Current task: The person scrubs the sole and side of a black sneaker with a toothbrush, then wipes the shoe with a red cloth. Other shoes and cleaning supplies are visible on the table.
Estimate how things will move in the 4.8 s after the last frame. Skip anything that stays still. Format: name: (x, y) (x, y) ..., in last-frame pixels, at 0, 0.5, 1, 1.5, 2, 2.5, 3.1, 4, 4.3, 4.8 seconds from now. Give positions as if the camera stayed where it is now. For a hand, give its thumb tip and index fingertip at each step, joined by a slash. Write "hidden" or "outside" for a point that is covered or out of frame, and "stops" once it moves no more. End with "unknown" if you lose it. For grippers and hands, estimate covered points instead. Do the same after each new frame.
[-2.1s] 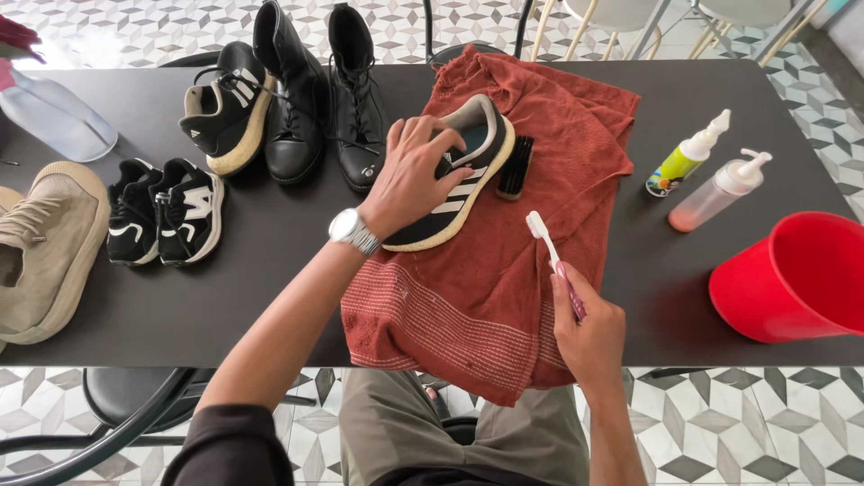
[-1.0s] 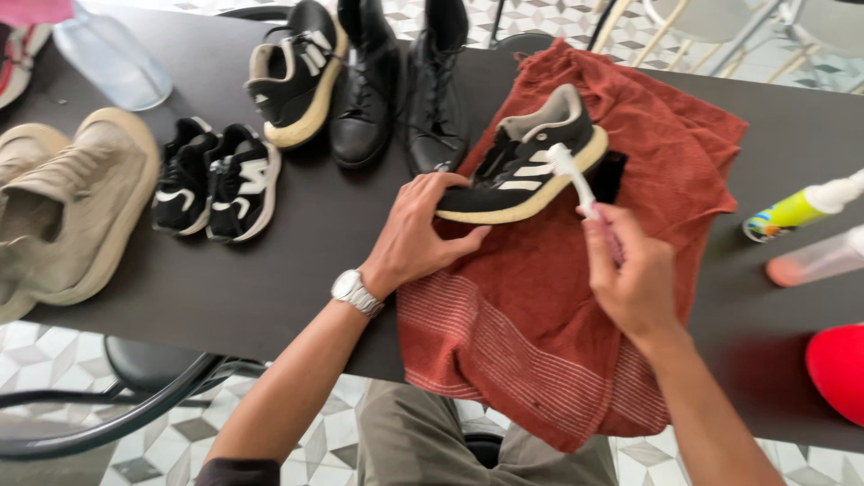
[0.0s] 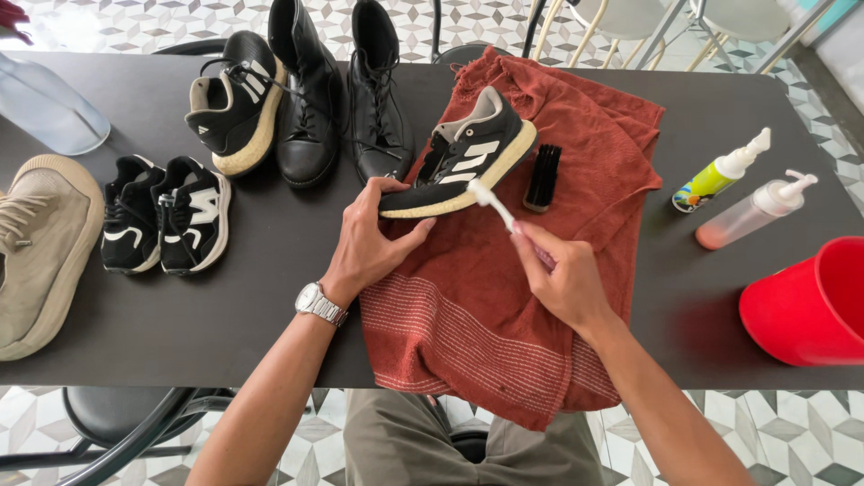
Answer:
white and pink toothbrush: (512, 223) (527, 206) (533, 203) (534, 206) (509, 230) (505, 233) (484, 228) (535, 223) (551, 206) (539, 196)
left hand: (431, 227)/(403, 190) (431, 223)/(403, 188) (442, 222)/(420, 199) (442, 225)/(414, 197) (445, 232)/(408, 195) (447, 237)/(406, 193) (447, 243)/(408, 197) (452, 242)/(417, 199) (450, 238)/(419, 200) (444, 229)/(412, 197)
right hand: (512, 238)/(504, 233) (530, 224)/(523, 217) (534, 219)/(525, 214) (537, 223)/(530, 217) (509, 245)/(506, 237) (519, 249)/(501, 234) (492, 250)/(482, 238) (543, 238)/(534, 224) (559, 221)/(551, 209) (544, 213)/(537, 204)

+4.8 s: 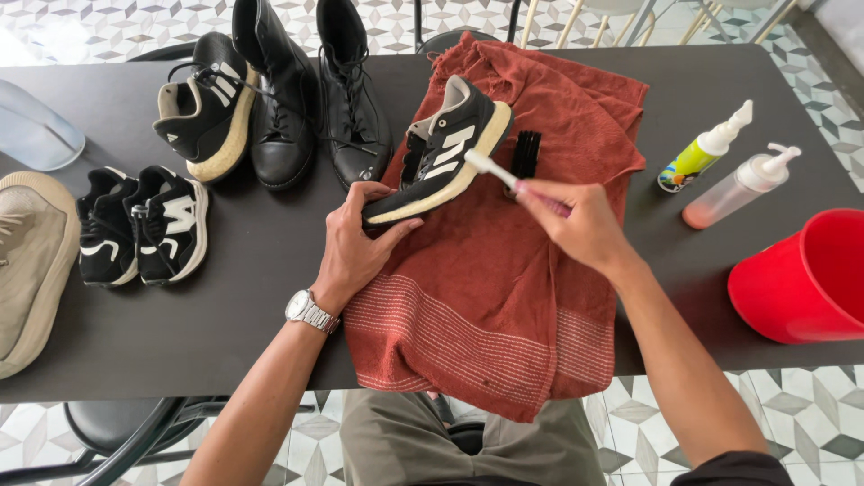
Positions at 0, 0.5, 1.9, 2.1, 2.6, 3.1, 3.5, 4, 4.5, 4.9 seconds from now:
black sneaker with white stripes: (443, 154) (437, 151) (458, 145) (465, 167) (475, 171) stops
white and pink toothbrush: (516, 184) (510, 183) (615, 123) (621, 127) (534, 232) (563, 208) (562, 204) (559, 196) (578, 188) (579, 188)
wooden shoe brush with black bristles: (524, 161) (524, 161) (573, 145) stops
left hand: (419, 222)/(385, 192) (415, 215)/(384, 191) (403, 222)/(395, 201) (406, 230)/(403, 208) stops
right hand: (522, 201)/(515, 192) (517, 197)/(508, 188) (569, 171)/(604, 167) (578, 155)/(608, 165) (535, 249)/(535, 254) (565, 222)/(565, 233) (562, 218)/(559, 227) (558, 210)/(558, 216) (578, 199)/(573, 210) (579, 200)/(573, 210)

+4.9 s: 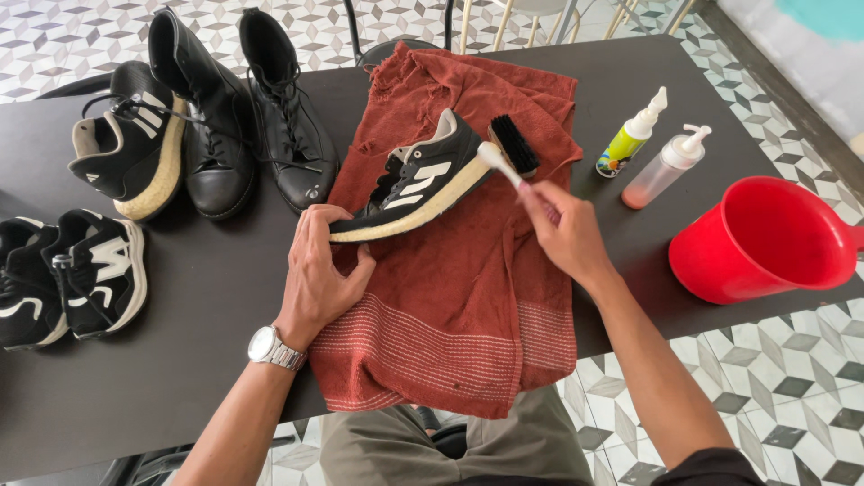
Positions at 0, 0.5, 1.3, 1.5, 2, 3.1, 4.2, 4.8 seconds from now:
white and pink toothbrush: (520, 184) (513, 199) (517, 188) (511, 191) (508, 194) (495, 204) (492, 203) (520, 184)
right hand: (521, 195)/(517, 205) (513, 203)/(509, 218) (519, 197)/(523, 215) (512, 200)/(515, 215) (510, 206)/(510, 215) (497, 216)/(497, 225) (493, 216)/(497, 229) (524, 195)/(527, 211)

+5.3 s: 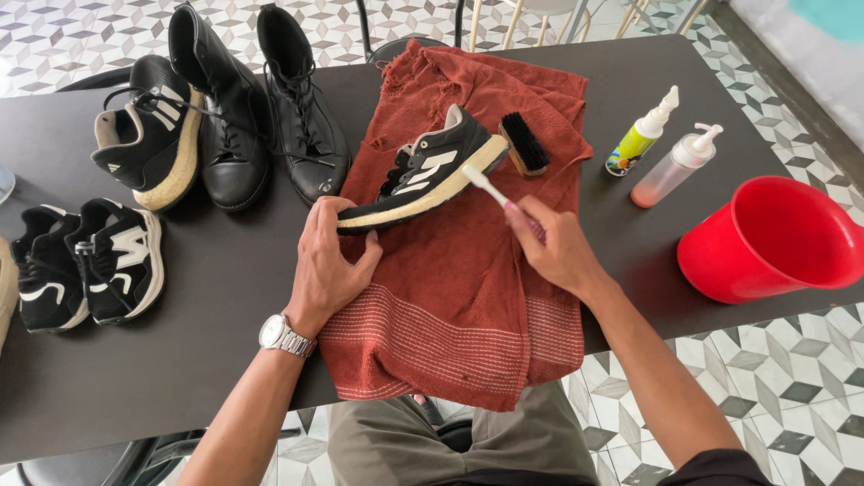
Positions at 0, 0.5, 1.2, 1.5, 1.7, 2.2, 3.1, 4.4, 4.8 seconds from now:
black sneaker with white stripes: (425, 171) (439, 191) (480, 220) (480, 220) (480, 220) (480, 220) (480, 220) (438, 191) (432, 183)
white and pink toothbrush: (505, 203) (556, 169) (798, 215) (860, 255) (847, 244) (777, 287) outside (486, 247) (486, 250)
red plastic water dipper: (769, 239) (769, 239) (769, 239) (769, 239) (769, 239) (771, 258) (739, 251) stops
left hand: (370, 235)/(355, 213) (408, 261)/(372, 221) (503, 262)/(479, 263) (764, 271)/(757, 254) (797, 229)/(720, 201) (786, 283)/(760, 239) (679, 217)/(656, 225) (437, 203)/(434, 208) (440, 195)/(434, 204)
right hand: (504, 214)/(509, 227) (557, 181)/(552, 198) (811, 249)/(795, 242) outside/(857, 267) (854, 252)/(838, 247) (812, 293)/(817, 293) outside (491, 263)/(486, 253) (490, 269)/(487, 257)

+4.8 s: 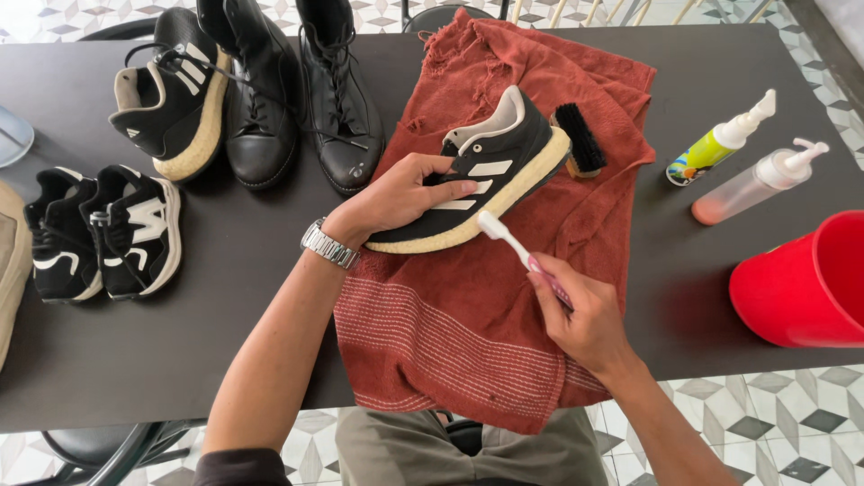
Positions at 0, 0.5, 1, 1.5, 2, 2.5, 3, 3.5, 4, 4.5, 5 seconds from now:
black sneaker with white stripes: (475, 178) (477, 183) (473, 180) (467, 179) (467, 178) (473, 179) (470, 183) (479, 189) (470, 198) (476, 204) (472, 193)
white and pink toothbrush: (527, 257) (559, 233) (525, 259) (520, 259) (505, 265) (475, 281) (415, 280) (511, 277) (551, 260) (547, 265) (574, 250)
left hand: (484, 193)/(475, 201) (485, 196)/(476, 205) (482, 196)/(471, 202) (482, 192)/(470, 201) (472, 190)/(462, 198) (472, 193)/(462, 200) (474, 200)/(461, 206) (476, 207)/(462, 212) (465, 216)/(455, 218) (486, 216)/(463, 183) (486, 187)/(462, 186)
right hand: (530, 278)/(527, 265) (564, 252)/(560, 234) (533, 278)/(525, 261) (524, 284)/(518, 263) (513, 290)/(508, 268) (485, 304)/(478, 281) (432, 296)/(417, 277) (518, 297)/(507, 278) (554, 276)/(548, 259) (551, 282)/(547, 267) (577, 268)/(572, 253)

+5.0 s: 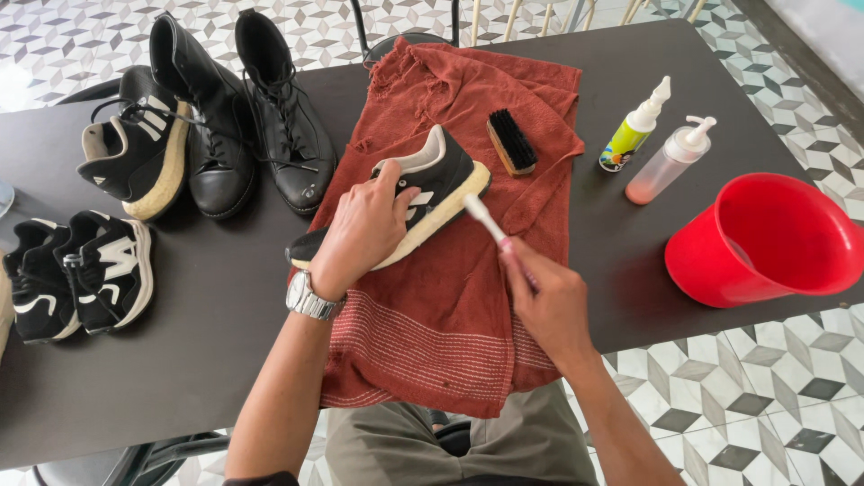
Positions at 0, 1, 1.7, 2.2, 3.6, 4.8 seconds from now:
white and pink toothbrush: (502, 240) (450, 250) (490, 209) (493, 201) (512, 192) (510, 192)
left hand: (416, 193)/(397, 195) (400, 173)/(387, 178) stops
right hand: (507, 257)/(502, 243) (452, 269)/(448, 253) (492, 224)/(489, 210) (500, 217)/(492, 206) (519, 203)/(508, 194) (514, 207)/(508, 198)

